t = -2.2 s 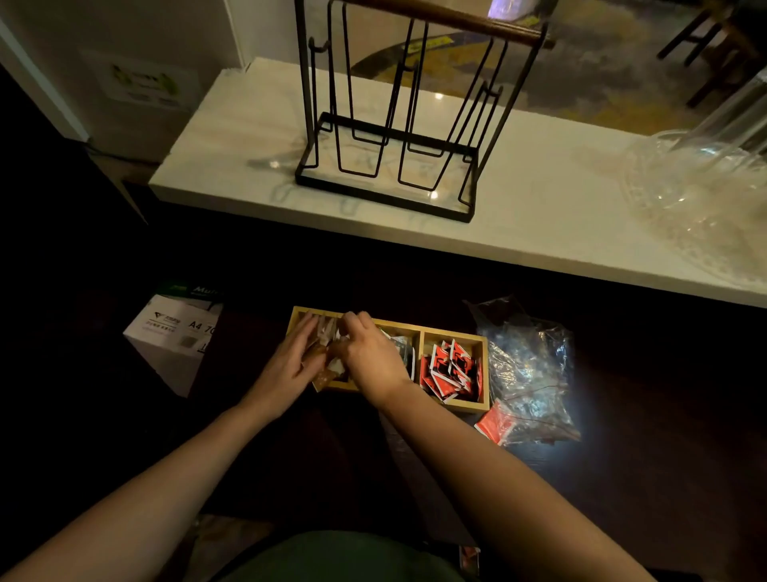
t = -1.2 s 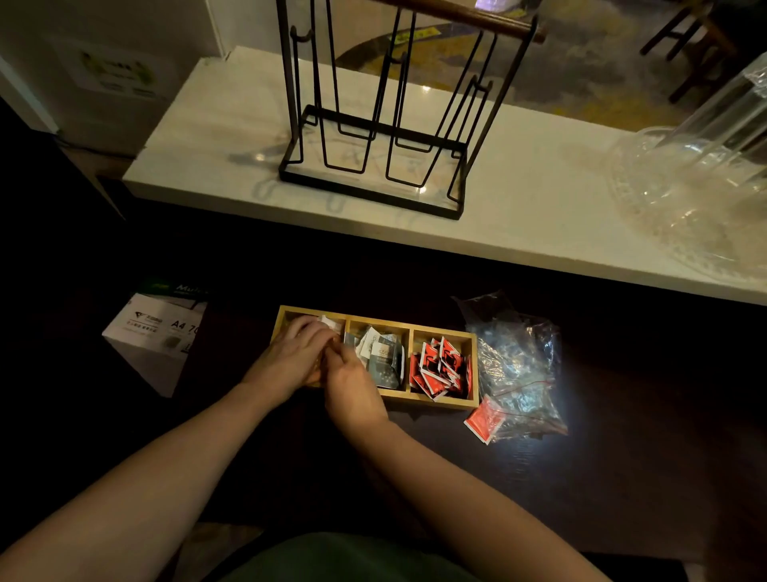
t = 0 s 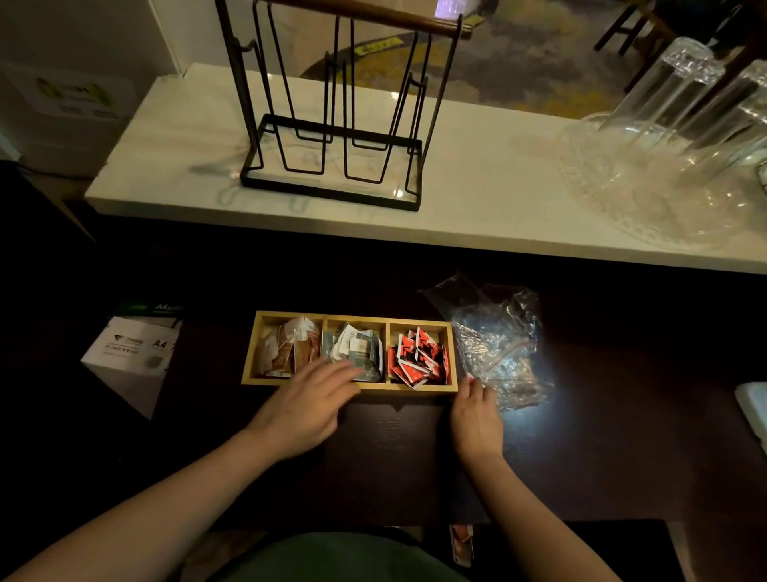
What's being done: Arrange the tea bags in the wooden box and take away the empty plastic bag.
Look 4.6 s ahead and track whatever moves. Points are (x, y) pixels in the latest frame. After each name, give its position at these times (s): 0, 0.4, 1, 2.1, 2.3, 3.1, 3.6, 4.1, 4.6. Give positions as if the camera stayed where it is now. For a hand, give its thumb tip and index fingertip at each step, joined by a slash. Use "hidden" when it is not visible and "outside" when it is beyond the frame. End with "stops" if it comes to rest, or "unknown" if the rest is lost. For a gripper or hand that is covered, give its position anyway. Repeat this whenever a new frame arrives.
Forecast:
clear plastic bags: (496, 341) (496, 341) (496, 341) (496, 341) (496, 341) (501, 333) (488, 301) (389, 311) (347, 343)
red tea bag: hidden hidden (441, 341) hidden hidden (439, 360) stops
left hand: (334, 417)/(358, 391) (343, 419)/(370, 387) (346, 425)/(370, 399) (359, 384)/(352, 340) (361, 385)/(347, 346) (428, 360)/(429, 324) (437, 359)/(431, 345) (364, 301)/(393, 332) (342, 331)/(363, 326)
right hand: (467, 411)/(472, 378) (471, 405)/(471, 388) (446, 352)/(447, 336) (406, 362)/(412, 334) (399, 366)/(398, 333) (461, 379)/(469, 332) (485, 339)/(476, 314) (369, 347)/(366, 329) (338, 353)/(364, 335)

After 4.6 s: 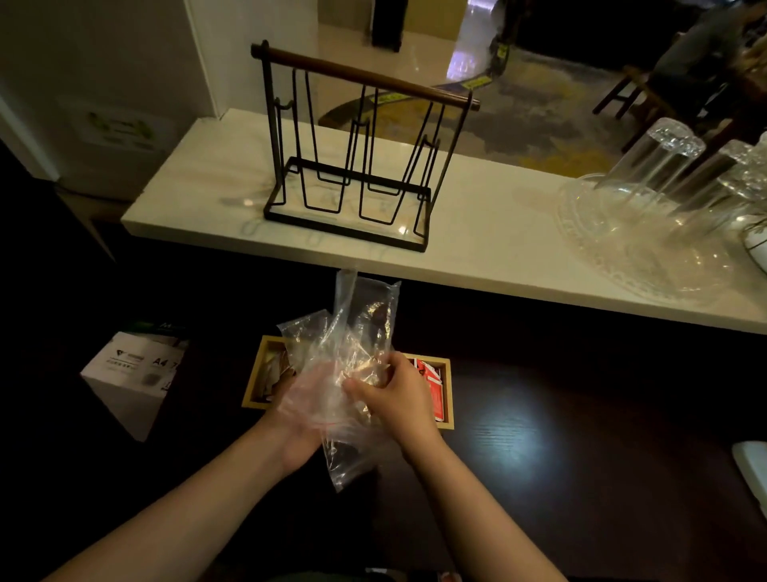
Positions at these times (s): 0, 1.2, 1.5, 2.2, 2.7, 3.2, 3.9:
clear plastic bags: (350, 372) (347, 377) (345, 395) (350, 397) (351, 389) (332, 379) (349, 370)
left hand: (346, 360)/(366, 357) (308, 353)/(325, 346) (272, 323)/(335, 338) (344, 380)/(346, 354) (319, 350)/(340, 343) (305, 333)/(311, 308) (319, 363)/(333, 338)
right hand: (341, 382)/(366, 366) (389, 378)/(379, 310) (376, 397)/(368, 318) (386, 322)/(381, 314) (398, 307)/(390, 311) (352, 374)/(349, 363) (384, 372)/(372, 354)

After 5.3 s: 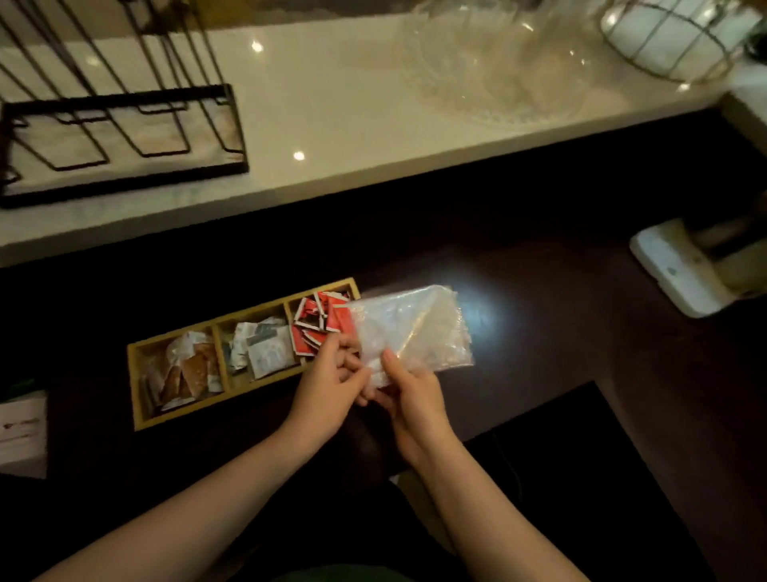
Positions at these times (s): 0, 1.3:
left hand: (369, 370)/(368, 348) (488, 408)/(505, 390)
right hand: (382, 353)/(370, 352) (505, 492)/(499, 494)

